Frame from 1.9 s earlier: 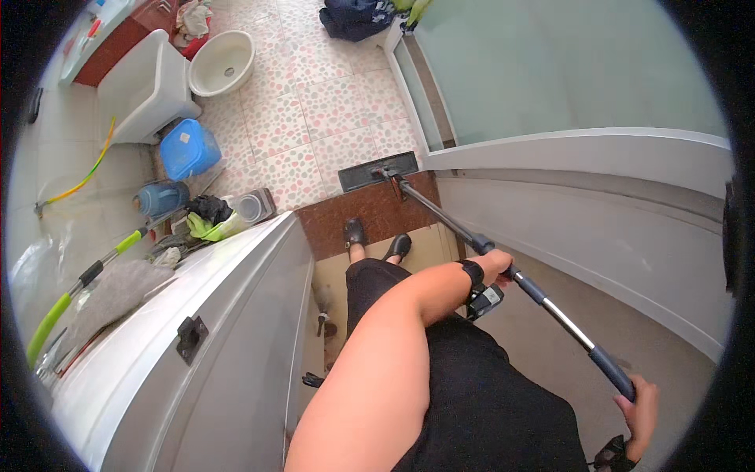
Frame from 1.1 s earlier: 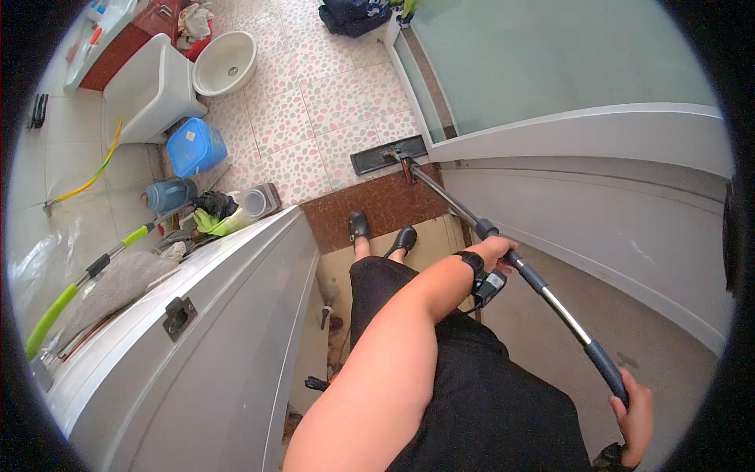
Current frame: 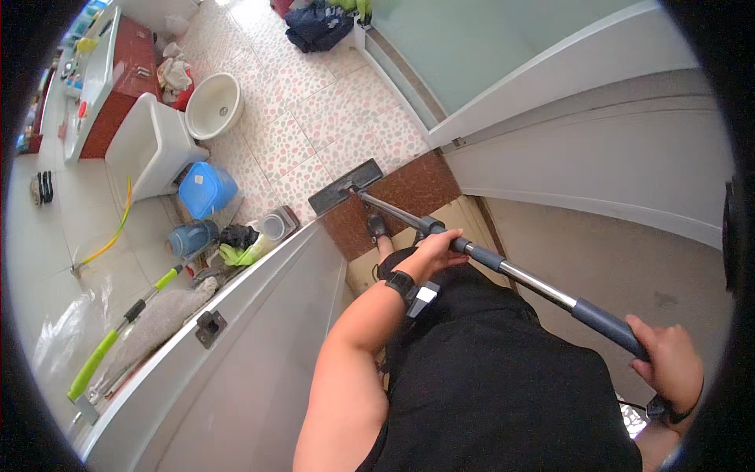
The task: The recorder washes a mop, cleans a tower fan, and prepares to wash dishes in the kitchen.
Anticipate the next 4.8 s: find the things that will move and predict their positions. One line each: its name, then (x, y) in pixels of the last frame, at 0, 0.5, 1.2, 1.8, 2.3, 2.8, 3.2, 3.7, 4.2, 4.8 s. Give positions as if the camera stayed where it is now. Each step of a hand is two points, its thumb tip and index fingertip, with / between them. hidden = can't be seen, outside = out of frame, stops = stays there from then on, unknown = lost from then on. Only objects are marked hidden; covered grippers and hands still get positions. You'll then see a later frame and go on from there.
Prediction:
flat squeeze mop with grey and steel handle: (454, 241) (476, 214) (483, 208) (444, 234) (449, 229) (480, 213) (481, 201) (485, 203) (470, 187) (358, 159)
left hand: (459, 229)/(457, 238) (491, 212)/(490, 220) (509, 210)/(508, 218) (453, 223)/(453, 232) (459, 222)/(458, 231) (505, 213)/(505, 222) (505, 200)/(504, 209) (497, 202)/(496, 212) (489, 186)/(486, 199) (399, 154)/(396, 160)
right hand: (639, 370)/(637, 322) (652, 369)/(657, 320) (662, 360)/(664, 311) (637, 340)/(629, 300) (636, 347)/(633, 303) (657, 343)/(659, 299) (663, 332)/(664, 287) (653, 350)/(658, 303) (655, 357)/(663, 308) (633, 303)/(630, 261)

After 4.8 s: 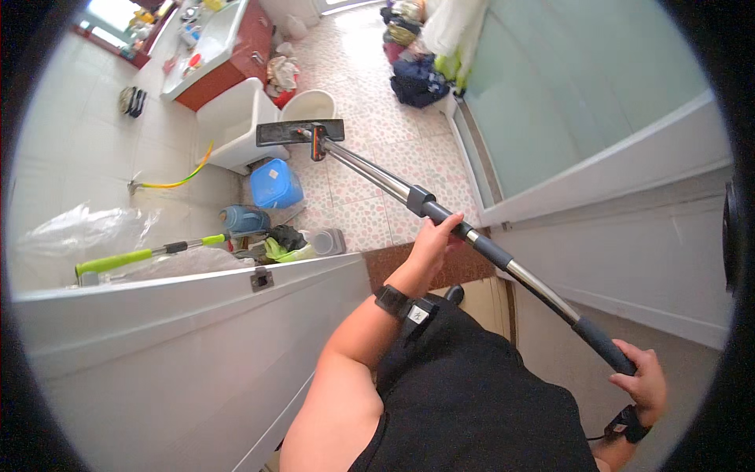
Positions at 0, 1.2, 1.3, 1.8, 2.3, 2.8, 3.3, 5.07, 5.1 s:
flat squeeze mop with grey and steel handle: (427, 206) (313, 146) (317, 147) (334, 150) (311, 127) (285, 95) (257, 59) (278, 142) (278, 142)
clear plastic measuring jug: hidden hidden hidden hidden hidden (208, 46) (208, 46) (225, 42) (234, 48)
left hand: (457, 215)/(453, 219) (341, 151)/(341, 154) (348, 152)/(348, 154) (378, 153)/(376, 156) (350, 130)/(349, 134) (316, 96)/(316, 102) (283, 55)/(288, 61) (301, 143)/(308, 128) (302, 144)/(309, 129)
right hand: (613, 382)/(618, 344) (482, 251)/(472, 232) (492, 255)/(483, 237) (557, 282)/(544, 254) (515, 216)/(509, 211) (478, 106)/(460, 105) outside (246, 38)/(249, 40) (255, 43)/(257, 45)

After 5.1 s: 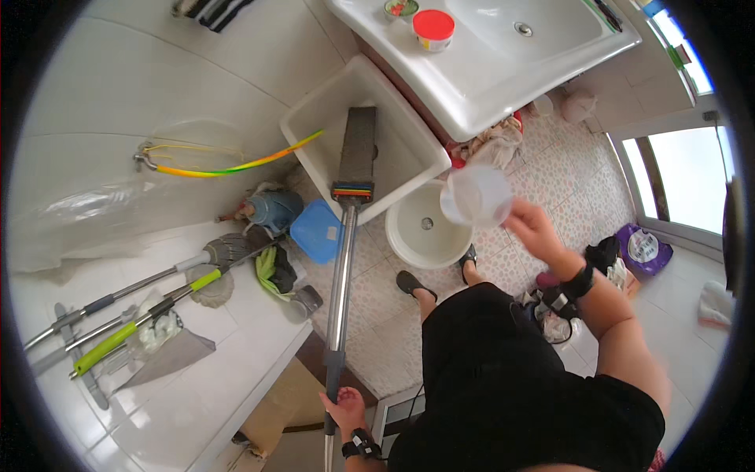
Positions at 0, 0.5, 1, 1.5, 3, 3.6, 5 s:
flat squeeze mop with grey and steel handle: (341, 301) (347, 279) (329, 265) (346, 253) (389, 276) (393, 276) (387, 253)
clear plastic measuring jug: (477, 197) (449, 219) (442, 218) (436, 216) (392, 171) (380, 148) (400, 160)
left hand: (319, 394)/(336, 394) (366, 403)/(374, 403) (381, 370)/(385, 370) (368, 367)/(367, 358) (411, 387)/(409, 388) (427, 388)/(425, 394) (382, 231)/(391, 241)
right hand: (506, 216)/(502, 217) (448, 233)/(449, 236) (435, 225)/(436, 224) (444, 224)/(444, 226) (409, 168)/(416, 168) (395, 138)/(402, 137) (417, 155)/(420, 155)

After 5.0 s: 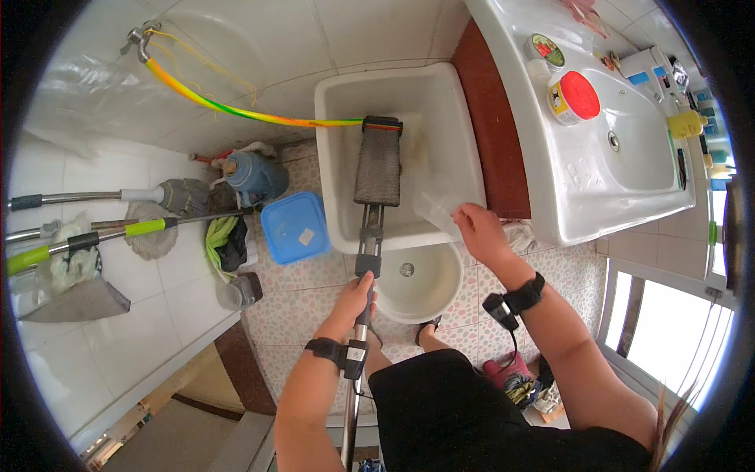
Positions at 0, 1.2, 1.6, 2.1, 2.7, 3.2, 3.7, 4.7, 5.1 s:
flat squeeze mop with grey and steel handle: (363, 301) (366, 300) (359, 317) (350, 325) (353, 342) (361, 387) (370, 378) (366, 373) (373, 384)
clear plastic measuring jug: (438, 210) (487, 131) (595, 168) (585, 157) stops
left hand: (370, 274)/(373, 289) (364, 457)/(356, 440) outside outside outside outside outside outside outside
right hand: (459, 215)/(460, 215) (479, 193)/(479, 191) (613, 194)/(603, 191) (498, 286)/(499, 275) (348, 253)/(350, 270) (342, 390)/(344, 399) (365, 336)/(364, 337) (346, 394)/(350, 406) (352, 407)/(355, 419)

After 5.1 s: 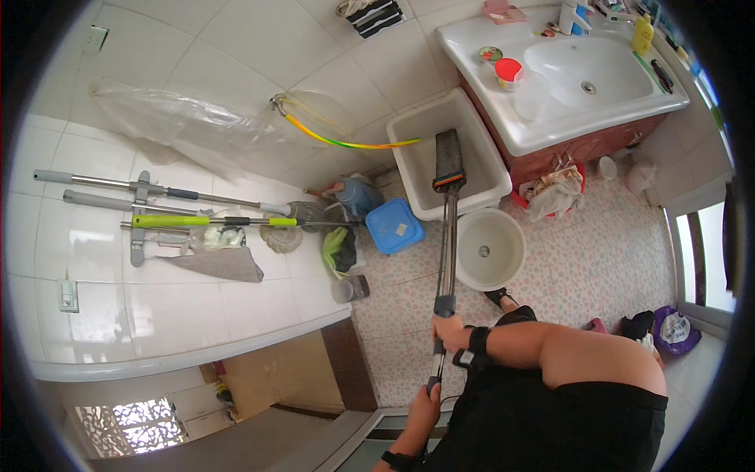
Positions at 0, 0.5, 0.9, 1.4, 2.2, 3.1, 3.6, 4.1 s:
flat squeeze mop with grey and steel handle: (446, 289) (456, 286) (449, 283) (441, 280) (450, 285) (436, 283) (412, 298) (403, 297)
left hand: (438, 386)/(431, 394) (421, 466)/(420, 467) outside (423, 429)/(417, 432) (416, 461)/(418, 461) (396, 464)/(391, 456) (392, 388)/(370, 387) (377, 390)/(357, 380)
right hand: (433, 320)/(435, 329) (443, 243)/(447, 252) (437, 235)/(438, 247) (429, 292)/(430, 307) (440, 242)/(441, 254) (428, 257)/(429, 265) (390, 316)/(393, 321) (451, 227)/(451, 237)

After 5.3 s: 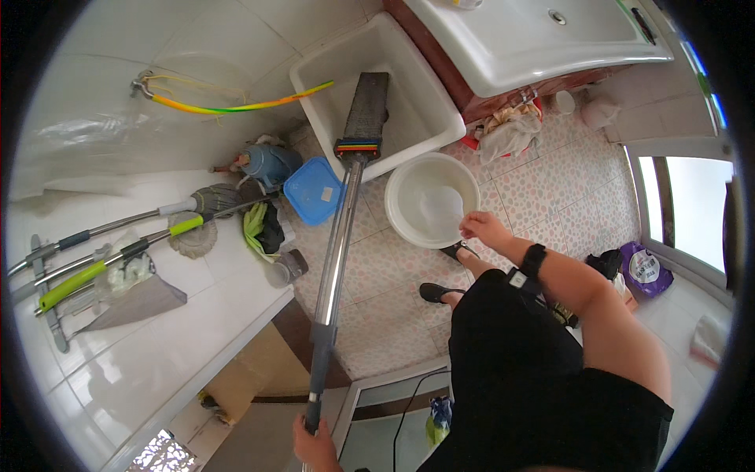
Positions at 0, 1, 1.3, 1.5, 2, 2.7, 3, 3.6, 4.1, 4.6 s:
flat squeeze mop with grey and steel handle: (334, 265) (359, 253) (347, 245) (351, 236) (360, 248) (387, 247) (389, 246) (391, 241) (388, 249) (394, 273)
clear plastic measuring jug: (442, 210) (432, 192) (420, 196) (430, 208) (447, 187) (410, 130) (412, 122) (399, 58) (487, 31) (490, 20)
left hand: (322, 424)/(303, 419) (321, 462)/(308, 464) (319, 453)/(309, 456) (325, 434)/(316, 439) (357, 421)/(340, 415) (402, 420)/(385, 411) (405, 416)/(391, 411) (410, 411)/(395, 407) (410, 409)/(394, 400) (416, 409)/(409, 400)
right hand: (465, 222)/(460, 227) (430, 204)/(430, 204) (425, 208)/(428, 209) (440, 214)/(444, 215) (476, 192)/(479, 193) (417, 127)/(424, 130) (411, 114)/(418, 115) (418, 66)/(421, 74) (501, 35)/(501, 41) (453, 175)/(453, 171)

